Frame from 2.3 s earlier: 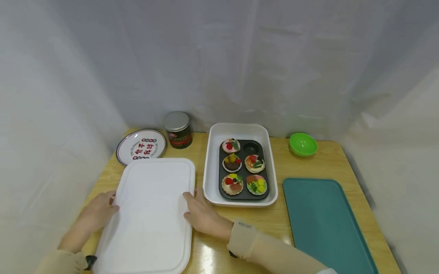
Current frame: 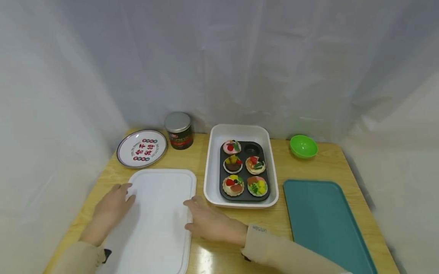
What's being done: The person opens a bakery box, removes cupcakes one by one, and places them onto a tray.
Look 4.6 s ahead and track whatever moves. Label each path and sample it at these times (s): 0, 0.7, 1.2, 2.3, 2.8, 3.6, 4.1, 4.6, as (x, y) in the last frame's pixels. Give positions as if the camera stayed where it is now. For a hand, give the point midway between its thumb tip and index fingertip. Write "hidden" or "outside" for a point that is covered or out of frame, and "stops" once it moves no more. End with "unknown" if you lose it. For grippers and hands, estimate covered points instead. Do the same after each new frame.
cream cupcake with red and dark green toppings: (255, 165) (255, 165) (255, 165) (257, 166) (258, 165) (265, 155) (299, 163) (302, 179)
left hand: (130, 189) (195, 152) (207, 148) stops
right hand: (181, 209) (233, 165) (241, 158) (245, 164) (246, 165) (256, 153) (286, 160) (288, 174)

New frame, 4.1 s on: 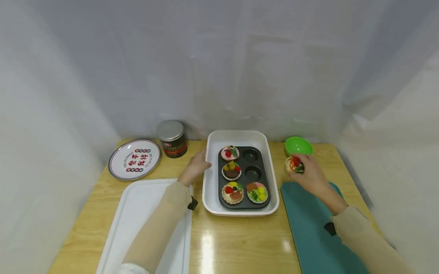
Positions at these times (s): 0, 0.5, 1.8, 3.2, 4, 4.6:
cream cupcake with red and dark green toppings: (296, 165) (299, 181) (297, 189) stops
right hand: (283, 163) (286, 177) (284, 175) (244, 189) stops

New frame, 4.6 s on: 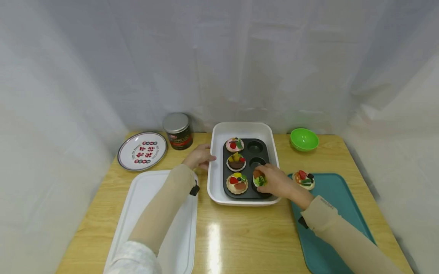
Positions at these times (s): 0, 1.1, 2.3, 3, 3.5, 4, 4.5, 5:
cupcake with yellow, green and brown toppings: (262, 179) (317, 159) (333, 176) stops
right hand: (249, 177) (302, 157) (319, 174) (307, 151) (250, 153) (228, 172) (225, 180) (225, 182)

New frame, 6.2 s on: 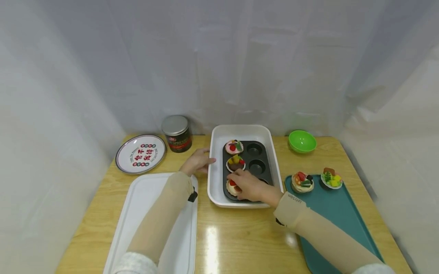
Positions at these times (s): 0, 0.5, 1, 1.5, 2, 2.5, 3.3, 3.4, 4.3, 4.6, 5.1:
cream cupcake with strawberry and mixed toppings: (237, 186) (237, 186) (236, 185) (238, 175) (249, 164) (263, 164) (299, 170) (303, 173) (309, 198) (308, 202) (309, 206)
right hand: (226, 186) (226, 183) (226, 184) (227, 174) (238, 163) (252, 160) (286, 166) (289, 168) (295, 195) (293, 199) (295, 203)

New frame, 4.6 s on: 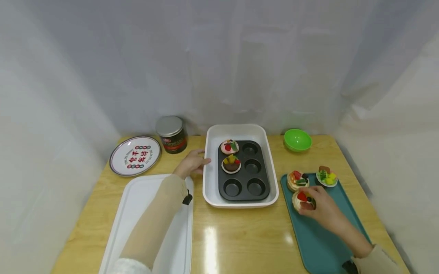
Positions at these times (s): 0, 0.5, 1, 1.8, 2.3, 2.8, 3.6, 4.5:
right hand: (290, 198) (291, 202) (291, 203) (269, 156) (246, 150) (230, 156) (222, 163) (222, 166)

